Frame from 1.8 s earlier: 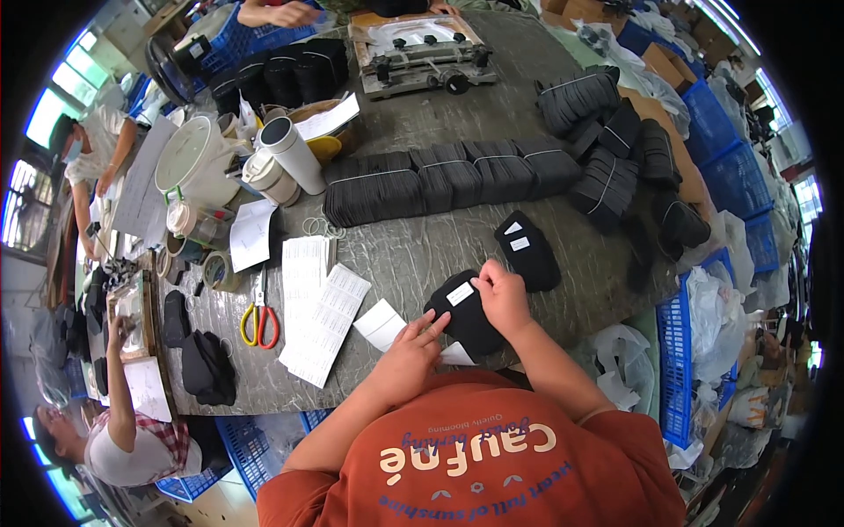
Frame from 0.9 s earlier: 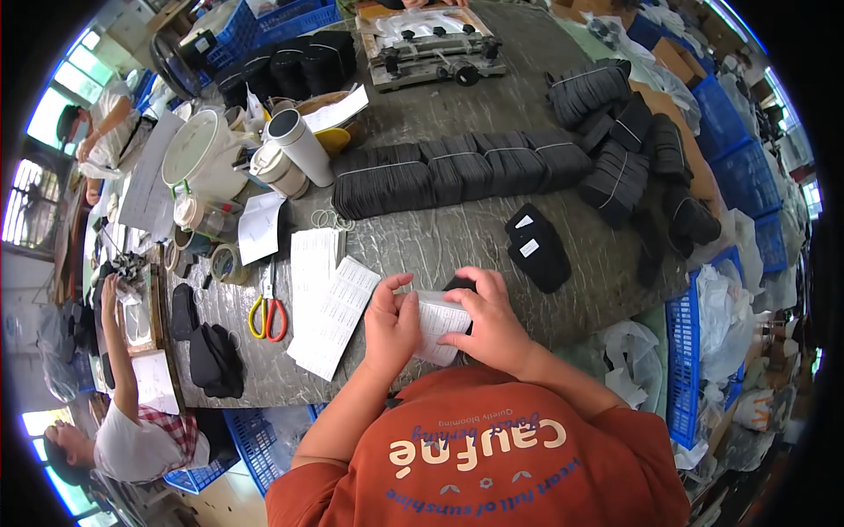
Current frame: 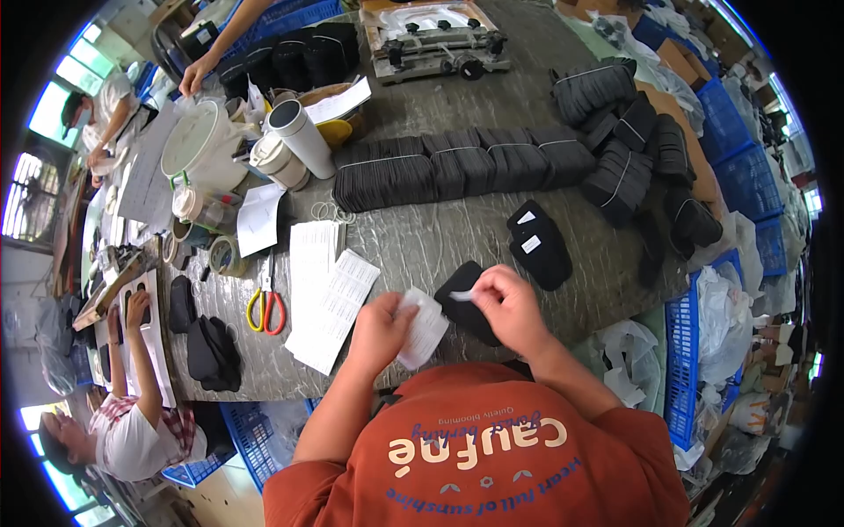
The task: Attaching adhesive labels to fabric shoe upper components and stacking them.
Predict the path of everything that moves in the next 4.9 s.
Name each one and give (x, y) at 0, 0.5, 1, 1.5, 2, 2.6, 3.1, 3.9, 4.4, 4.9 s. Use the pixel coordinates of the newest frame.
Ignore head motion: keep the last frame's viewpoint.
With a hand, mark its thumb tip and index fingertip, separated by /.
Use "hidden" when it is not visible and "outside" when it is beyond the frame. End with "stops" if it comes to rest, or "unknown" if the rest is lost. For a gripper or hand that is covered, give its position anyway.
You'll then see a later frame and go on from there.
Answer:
small white label backing sheet: (419, 328) (413, 339) (413, 339) (419, 344) (439, 347) (448, 351) (450, 350) (448, 353) (456, 336) (450, 349)
black fabric shoe piece: (470, 302) (470, 302) (470, 302) (475, 304) (541, 255) (544, 254) (544, 254) (544, 254) hidden hidden
black fabric shoe piece: hidden hidden hidden hidden (475, 305) (475, 305) (475, 305) (478, 303) (543, 259) (543, 259)
white adhesive label: (462, 295) (463, 293) (463, 291) (464, 289) (534, 243) (536, 243) (536, 243) (536, 243) hidden hidden
white adhesive label: hidden hidden hidden hidden hidden (469, 291) (464, 296) (470, 290) (536, 249) (536, 249)
left hand: (419, 315)/(413, 312) (452, 345)/(446, 335) (453, 340)/(450, 329) (452, 343)/(448, 334) (450, 339)/(446, 333) (451, 339)/(444, 336) (456, 342)/(449, 337) (449, 348)/(447, 341) (447, 317)/(444, 320) (455, 344)/(446, 339)
right hand: (473, 295)/(476, 295) (469, 285)/(471, 284) (469, 285)/(475, 272) (474, 275)/(483, 270) (539, 235)/(548, 228) (475, 285)/(479, 284) (470, 287)/(473, 287) (480, 275)/(492, 271) (479, 302)/(482, 296) (473, 289)/(477, 288)

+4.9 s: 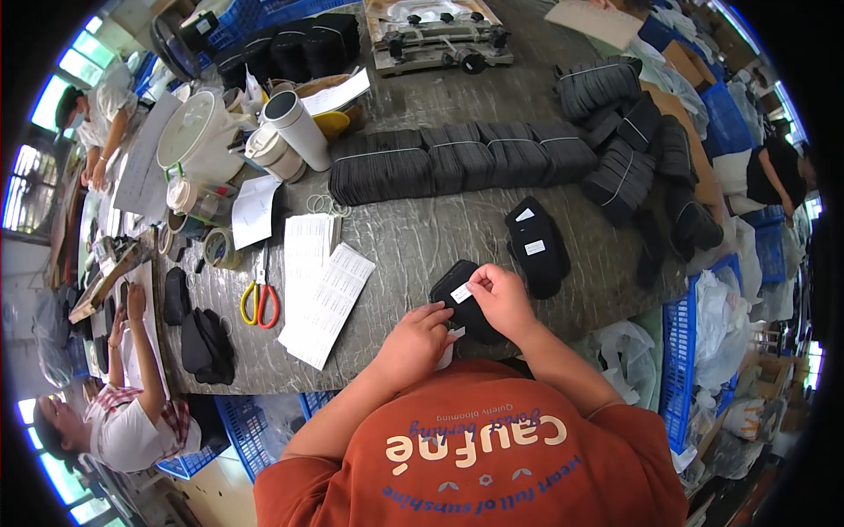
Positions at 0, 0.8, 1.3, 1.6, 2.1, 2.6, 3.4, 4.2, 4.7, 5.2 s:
small white label backing sheet: (444, 347) (447, 345) (445, 349) (452, 344) (429, 349) (428, 346) (433, 346) (433, 297) (426, 315) (424, 359)
black fabric shoe piece: (470, 302) (470, 300) (519, 272) (532, 262) (532, 262) (532, 262) (532, 262) hidden hidden hidden
black fabric shoe piece: hidden hidden (467, 299) (467, 299) (467, 299) (467, 299) (466, 294) (540, 260) stops
white adhesive label: (462, 292) (462, 289) (513, 254) (521, 245) (521, 245) (521, 245) (521, 245) hidden hidden hidden
white adhesive label: hidden hidden hidden (456, 312) (459, 291) (456, 294) (456, 286) (530, 247) stops
left hand: (449, 341)/(440, 336) (453, 341)/(447, 333) (444, 337)/(444, 327) (448, 322)/(443, 322) (453, 344)/(432, 343) (457, 342)/(440, 338) (451, 331)/(438, 325) (415, 283)/(410, 279) (409, 306)/(406, 304) (422, 341)/(411, 341)
right hand: (468, 286)/(473, 285) (469, 286)/(479, 269) (518, 248)/(526, 243) (463, 306)/(467, 305) (465, 284)/(466, 284) (463, 286)/(466, 287) (461, 279)/(471, 276) (443, 308)/(446, 289) (445, 310)/(446, 295) (484, 270)/(486, 269)

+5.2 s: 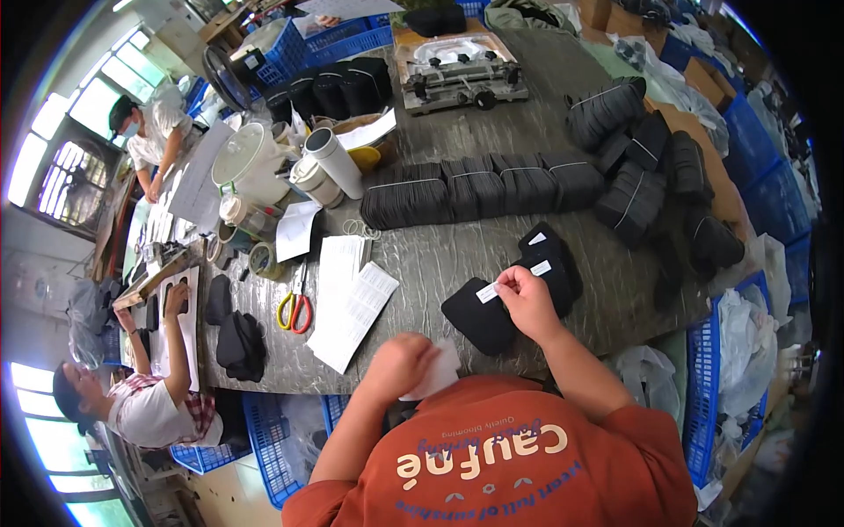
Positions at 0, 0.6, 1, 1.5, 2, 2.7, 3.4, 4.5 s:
small white label backing sheet: (434, 369) (446, 358) (443, 358) (447, 359) (458, 360) (449, 360) stops
black fabric shoe piece: (480, 316) (480, 316) (480, 316) (471, 312) (538, 278) (543, 281) (543, 281) hidden
black fabric shoe piece: hidden hidden hidden hidden (482, 319) (482, 319) (480, 318) (546, 279)
white adhesive label: (488, 292) (471, 313) (470, 314) (472, 310) (533, 269) (532, 267) (532, 267) hidden
white adhesive label: hidden hidden hidden hidden hidden (472, 313) (471, 310) (537, 262)
left hand: (433, 352)/(424, 352) (458, 360)/(453, 354) (458, 360)/(454, 352) (456, 358)/(455, 350) (452, 347)/(449, 343) (455, 353)/(450, 348) (457, 355)/(455, 346) (439, 334)/(434, 340)
right hand: (493, 287)/(495, 287) (479, 306)/(482, 306) (479, 307)/(482, 306) (482, 300)/(492, 288) (536, 265)/(544, 262) (476, 305)/(479, 306) (476, 306)/(485, 291) (474, 319)/(478, 320)

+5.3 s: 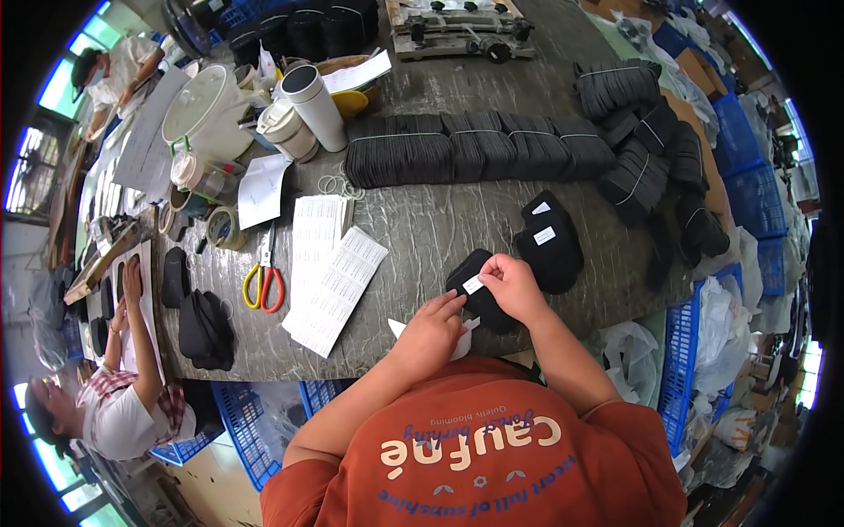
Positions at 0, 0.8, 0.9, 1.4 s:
right hand: (479, 277)/(482, 277) (478, 273)/(489, 256) (477, 276)/(488, 258) (480, 281)/(486, 276)

